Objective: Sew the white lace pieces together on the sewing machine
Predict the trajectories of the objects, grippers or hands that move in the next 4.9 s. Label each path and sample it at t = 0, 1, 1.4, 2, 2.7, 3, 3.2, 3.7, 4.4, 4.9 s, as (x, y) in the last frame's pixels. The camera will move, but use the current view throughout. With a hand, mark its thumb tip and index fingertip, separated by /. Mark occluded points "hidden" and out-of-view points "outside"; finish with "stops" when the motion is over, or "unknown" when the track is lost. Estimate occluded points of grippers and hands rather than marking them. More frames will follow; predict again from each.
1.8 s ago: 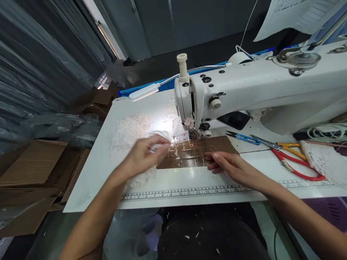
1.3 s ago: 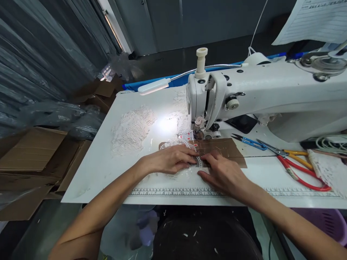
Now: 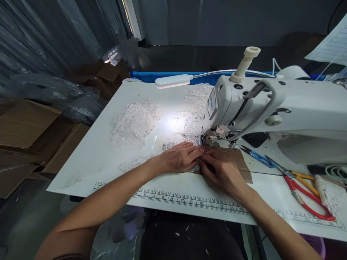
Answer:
white lace piece: (184, 152) (191, 156) (192, 156) (192, 155) (190, 154) (191, 148) (190, 146) (191, 144) (191, 141) (193, 138)
left hand: (200, 162)/(203, 158) (198, 159)/(200, 161) (199, 160)/(200, 161) (198, 158)/(199, 157) (198, 158)/(199, 152) (199, 154)/(201, 150) (199, 151)/(202, 147) stops
right hand: (204, 163)/(200, 162) (210, 158)/(201, 149) (217, 154)/(209, 147) (211, 166)/(199, 160) (211, 167)/(200, 160) (209, 164)/(199, 157) (209, 162)/(200, 155) (209, 161)/(200, 155) (210, 161)/(199, 155) (210, 159)/(200, 152)

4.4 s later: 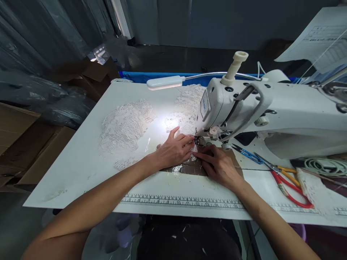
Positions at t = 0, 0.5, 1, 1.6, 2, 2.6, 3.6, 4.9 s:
white lace piece: (185, 142) (187, 138) (184, 134) (185, 134) (186, 133) (185, 132) (184, 132) (183, 128)
right hand: (204, 161)/(194, 156) (205, 159)/(194, 153) (206, 154)/(198, 146) (214, 150)/(210, 150) (212, 152)/(206, 152) (206, 154)/(198, 147) (205, 158)/(196, 150) (208, 151)/(203, 149)

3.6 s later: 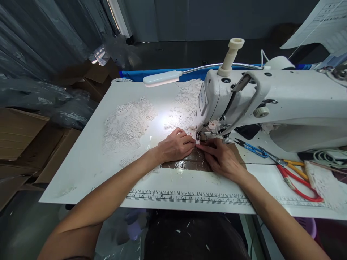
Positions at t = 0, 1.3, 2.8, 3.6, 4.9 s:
white lace piece: (134, 163) (134, 163) (144, 163) (176, 223) (188, 161)
left hand: (194, 147)/(193, 149) (194, 148)/(194, 141) (148, 154)/(146, 152) (197, 196)/(193, 193) (196, 157)/(193, 156)
right hand: (207, 154)/(197, 146) (209, 147)/(204, 145) (219, 164)/(215, 151) (201, 204)/(189, 170) (206, 160)/(199, 150)

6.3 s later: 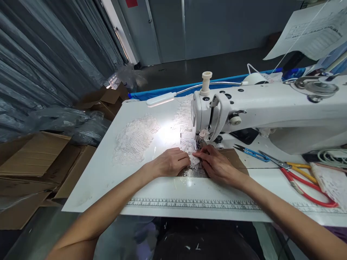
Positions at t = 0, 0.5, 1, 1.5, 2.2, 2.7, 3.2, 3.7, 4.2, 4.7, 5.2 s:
left hand: (189, 164)/(188, 166) (190, 161)/(190, 162) (190, 164)/(192, 165) (191, 165)/(193, 166) (193, 171)/(195, 167) (192, 169)/(189, 169) (195, 170)/(189, 168) (183, 175)/(188, 171) (186, 162)/(182, 167) (188, 169)/(188, 166) (184, 165)/(190, 154)
right hand: (203, 162)/(192, 156) (211, 161)/(200, 159) (206, 174)/(195, 170) (207, 174)/(197, 171) (258, 155)/(250, 148) (203, 161)/(192, 155) (207, 154)/(199, 150) (199, 169)/(189, 161) (207, 157)/(199, 153) (203, 170)/(192, 167) (202, 168)/(190, 157)

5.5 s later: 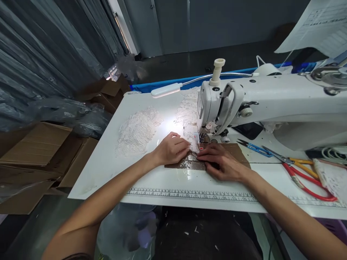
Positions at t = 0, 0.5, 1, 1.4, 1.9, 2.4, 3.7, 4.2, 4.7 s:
left hand: (189, 150)/(188, 151) (195, 157)/(195, 156) (194, 156)/(197, 154) (192, 151)/(196, 150) (194, 156)/(197, 155) (195, 157)/(198, 157) (196, 160)/(199, 160) (195, 156)/(196, 148) (194, 156)/(194, 150)
right hand: (208, 165)/(197, 160) (208, 164)/(198, 159) (212, 154)/(202, 149) (208, 163)/(196, 159) (208, 163)/(196, 163) (207, 163)/(195, 162) (210, 158)/(199, 155) (209, 161)/(198, 160) (209, 161)/(198, 160)

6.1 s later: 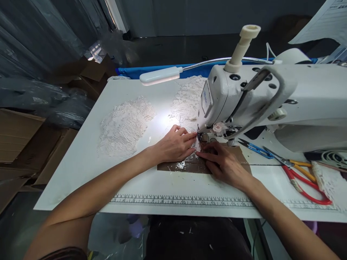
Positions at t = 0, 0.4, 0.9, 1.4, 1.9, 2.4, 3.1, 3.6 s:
white lace piece: (190, 142) (190, 142) (190, 140) (188, 139) (188, 138) (186, 133) (189, 134) (190, 133)
left hand: (196, 150)/(197, 142) (195, 151)/(198, 142) (196, 151)/(198, 142) (194, 151)/(196, 144) (194, 150)/(196, 148) (197, 144)/(196, 140) (193, 153)/(199, 152) (195, 150)/(197, 150)
right hand: (208, 161)/(196, 156) (208, 162)/(196, 156) (208, 161)/(196, 156) (207, 161)/(195, 156) (207, 160)/(195, 154) (209, 154)/(198, 144) (255, 155)/(250, 145) (249, 155)/(242, 146)

